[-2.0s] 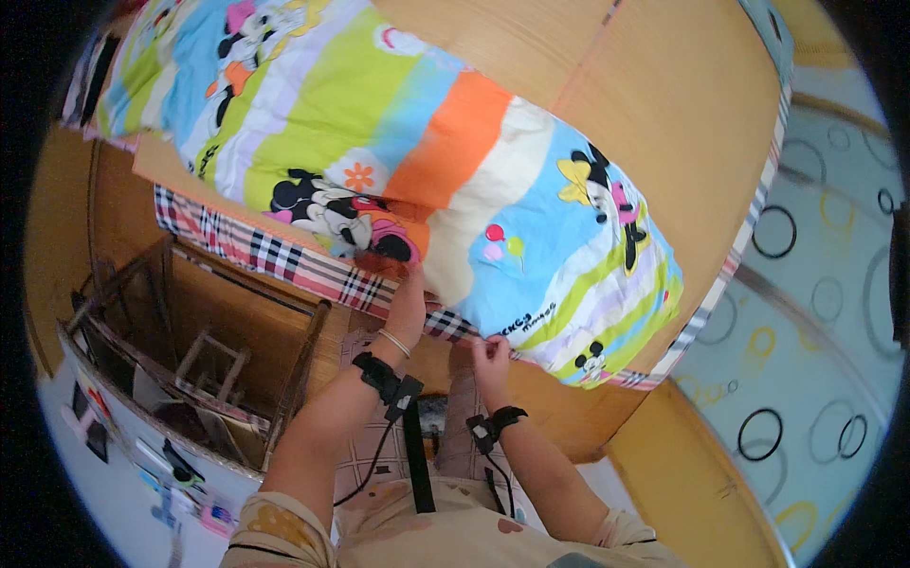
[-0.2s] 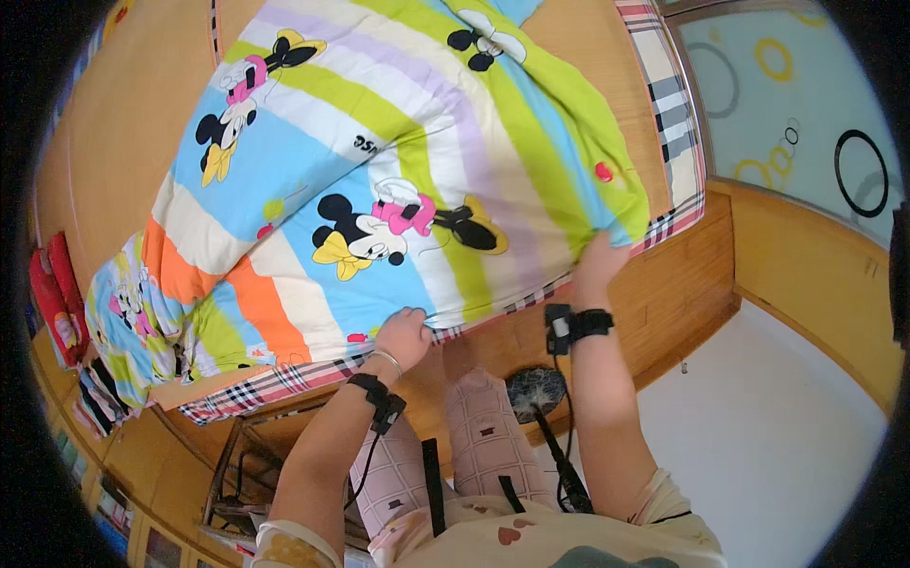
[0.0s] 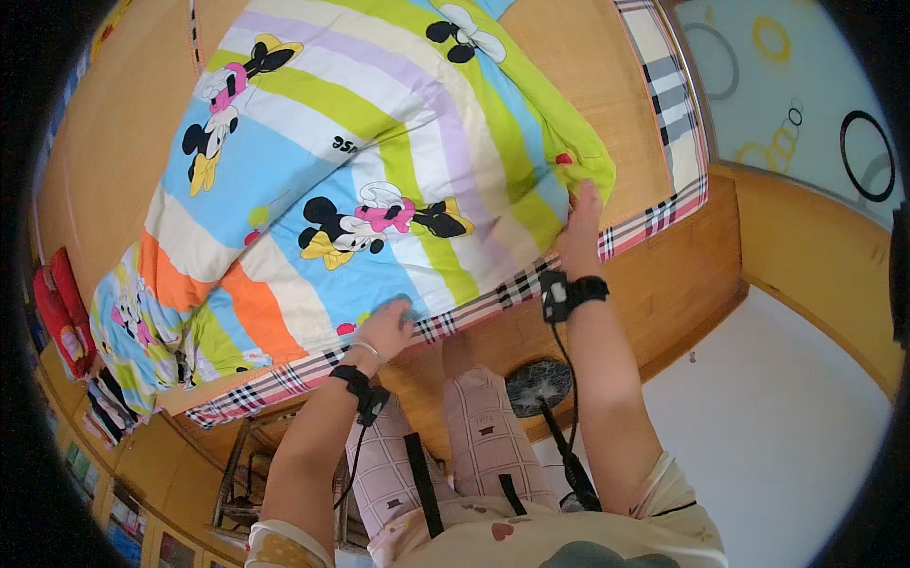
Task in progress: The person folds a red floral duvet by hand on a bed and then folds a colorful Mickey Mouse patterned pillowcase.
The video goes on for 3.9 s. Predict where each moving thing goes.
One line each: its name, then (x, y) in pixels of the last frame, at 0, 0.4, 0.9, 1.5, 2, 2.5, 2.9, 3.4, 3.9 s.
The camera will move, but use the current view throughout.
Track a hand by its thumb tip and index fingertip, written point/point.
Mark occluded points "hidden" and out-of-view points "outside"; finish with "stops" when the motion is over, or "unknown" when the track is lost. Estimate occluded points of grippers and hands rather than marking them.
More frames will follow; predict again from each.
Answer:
colorful striped Mickey Mouse quilt: (320, 213) (321, 197) (334, 168) (323, 162) (314, 163) (237, 201) (226, 226) (217, 263) (236, 264)
left hand: (408, 323)/(405, 310) (411, 270)/(404, 242) (432, 222)/(423, 187) (429, 178)/(390, 154) (433, 167)/(406, 163) (202, 179)/(187, 168) (181, 196)/(181, 197) (272, 327)/(271, 319) (294, 338)/(285, 318)
right hand: (568, 194)/(572, 186) (585, 188)/(591, 187) (629, 194)/(646, 186) (512, 46)/(517, 41) (537, 54)/(561, 32) (340, 135)/(338, 112) (306, 122)/(308, 103) (278, 69)/(315, 16) (477, 77)/(482, 64)

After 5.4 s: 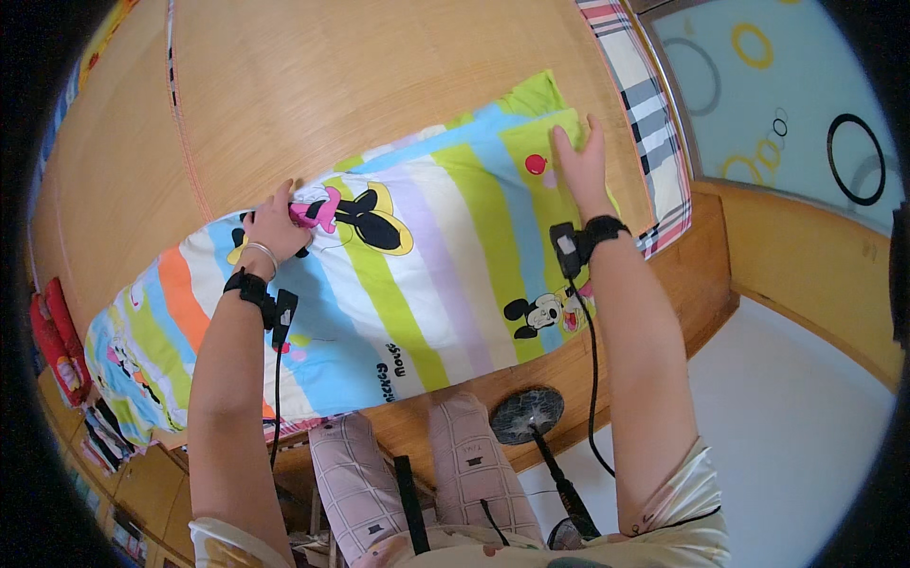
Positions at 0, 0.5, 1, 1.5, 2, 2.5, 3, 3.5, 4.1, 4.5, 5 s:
colorful striped Mickey Mouse quilt: (320, 291) (323, 295) (312, 241) (342, 219) (334, 197) (313, 210) (307, 234) (248, 286) (172, 363) (171, 361) (159, 375)
left hand: (303, 227)/(295, 190) (287, 268)/(274, 260) (335, 187)/(316, 148) (332, 146)/(313, 115) (314, 181)/(313, 160) (422, 251)/(416, 201) (428, 318)/(426, 291) (437, 321)/(428, 296) (207, 394)/(210, 387) (182, 397)/(179, 387) (202, 410)/(199, 398)
right hand: (556, 130)/(588, 114) (576, 104)/(581, 111) (588, 143)/(608, 133) (537, 75)/(558, 40) (550, 84)/(560, 74) (606, 177)/(619, 175) (639, 183)/(640, 184) (504, 279)/(493, 278) (279, 385)/(253, 365) (269, 342)/(261, 335) (213, 383)/(190, 364)

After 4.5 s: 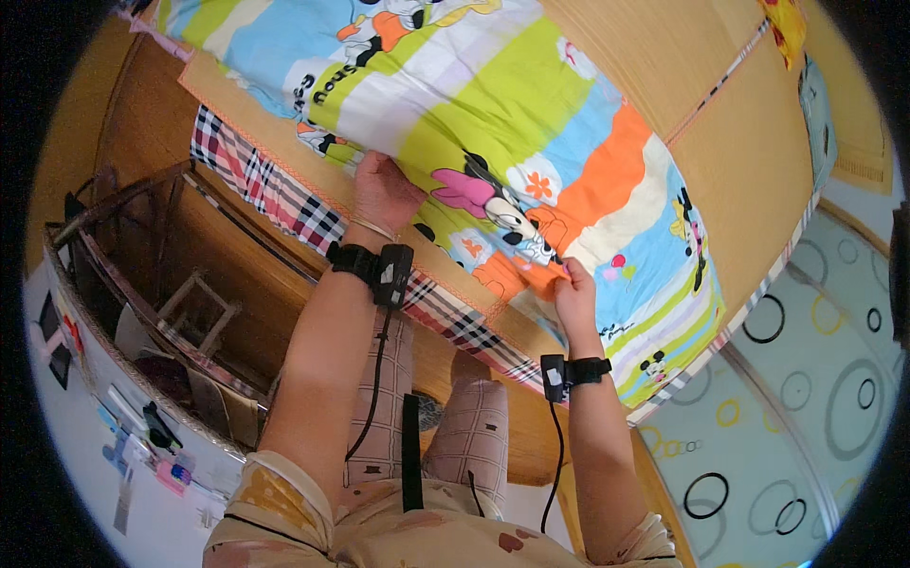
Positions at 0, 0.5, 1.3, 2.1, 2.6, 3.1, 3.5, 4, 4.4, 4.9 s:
colorful striped Mickey Mouse quilt: (498, 149) (474, 128) (441, 115) (467, 127) (480, 137) (447, 131) (466, 161) (365, 115) (366, 101) (316, 64)
left hand: (389, 137)/(409, 132) (348, 158)/(369, 150) (335, 162)/(349, 163) (346, 159)/(364, 161) (404, 200)/(396, 206) (369, 160)/(364, 162) (438, 256)/(432, 260) (293, 129)/(301, 135) (293, 171)/(306, 175) (222, 95)/(225, 100)
right hand: (558, 282)/(554, 267) (480, 219)/(501, 183) (543, 24)/(554, 22) (569, 77)/(580, 85) (580, 75)/(592, 80) (559, 105)/(576, 98) (605, 188)/(624, 178) (433, 74)/(433, 38) (391, 107)/(381, 75) outside

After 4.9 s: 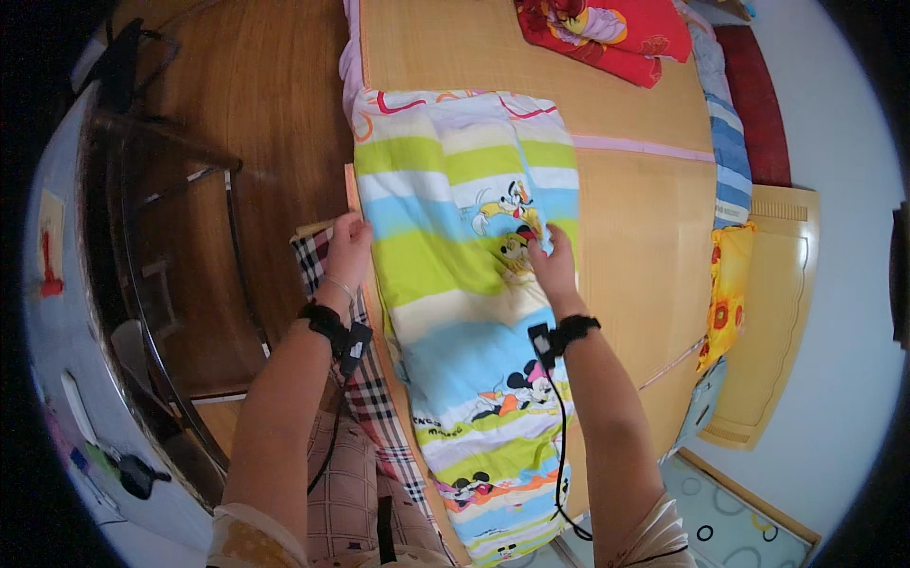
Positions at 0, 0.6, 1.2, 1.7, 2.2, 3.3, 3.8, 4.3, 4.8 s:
colorful striped Mickey Mouse quilt: (476, 327) (473, 286) (471, 291) (468, 283) (473, 311) (463, 321) (465, 308) (466, 296) (515, 371)
left hand: (368, 222)/(359, 216) (362, 165)/(364, 175) (384, 148)/(378, 151) (365, 145)/(344, 136) (363, 236)/(339, 229) (373, 208)/(352, 208) (343, 191)/(331, 189) (368, 136)/(370, 140) (481, 346)/(498, 341)
right hand: (532, 241)/(547, 225) (562, 170)/(571, 168) (552, 226)/(569, 232) (561, 243)/(569, 242) (578, 285)/(587, 284) (440, 434)/(441, 418) (395, 424)/(405, 403) (424, 397)/(434, 384) (471, 422)/(472, 418)

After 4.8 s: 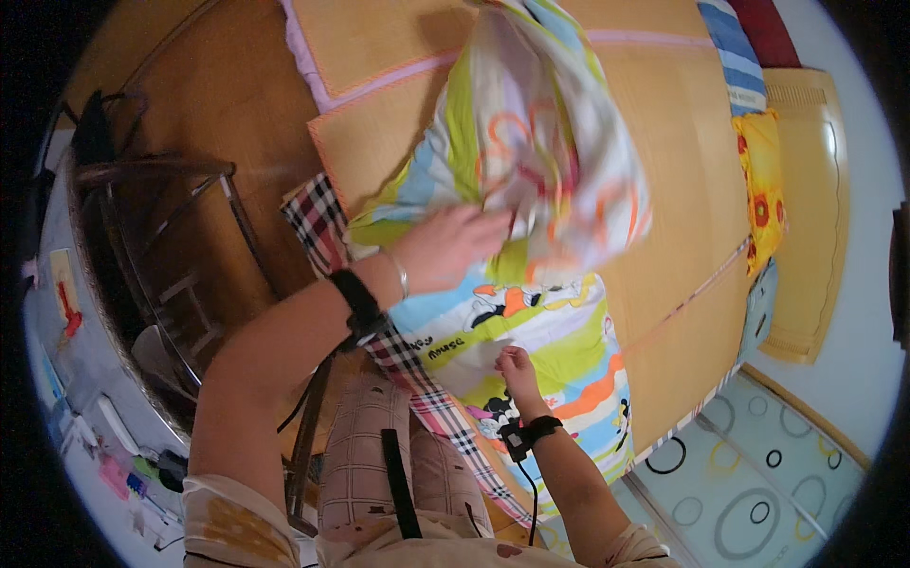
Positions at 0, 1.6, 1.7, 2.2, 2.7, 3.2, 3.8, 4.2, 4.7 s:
colorful striped Mickey Mouse quilt: (505, 277) (504, 333) (503, 337) (507, 332) (487, 317) (486, 312) (483, 314) (474, 299) (488, 310)
left hand: (464, 257)/(482, 249) (454, 396)/(456, 391) (458, 403)/(460, 397) (387, 274)/(366, 266) (366, 248)/(354, 257) (324, 243)/(332, 250) (364, 257)/(377, 252) (332, 212)/(352, 211) (391, 318)/(386, 316)
right hand: (499, 353)/(501, 350) (601, 299)/(602, 293) (606, 304)/(607, 298) (566, 273)/(586, 259) (487, 217)/(498, 197) (487, 205)/(499, 180) (562, 210)/(573, 204) (573, 186)/(588, 179) (542, 307)/(539, 312)

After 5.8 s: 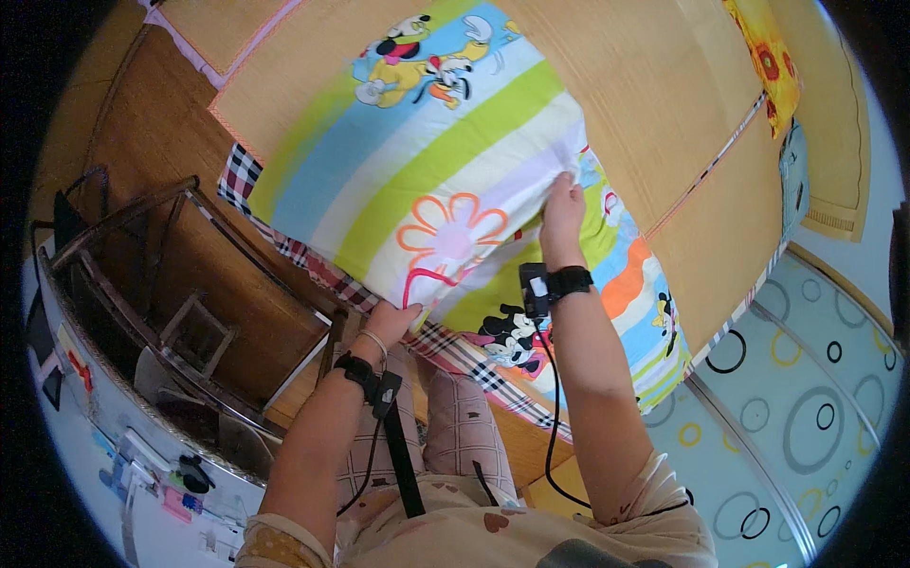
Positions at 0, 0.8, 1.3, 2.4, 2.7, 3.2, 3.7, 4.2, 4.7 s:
colorful striped Mickey Mouse quilt: (476, 227) (450, 204) (469, 215) (527, 254) (546, 271) (549, 296) (556, 305) (560, 306) (576, 310)
left hand: (418, 305)/(411, 295) (383, 190)/(357, 147) (417, 321)/(421, 286) (464, 336)/(479, 309) (481, 334)/(490, 324) (463, 366)/(468, 364) (508, 328)/(513, 312) (591, 241)/(597, 218) (592, 238)/(599, 228)
right hand: (553, 171)/(539, 184) (419, 138)/(419, 87) (474, 236)/(503, 188) (529, 343)/(542, 337) (531, 368)/(539, 357) (521, 400)/(523, 394) (568, 363)/(576, 352) (625, 291)/(637, 280) (627, 309)/(634, 309)

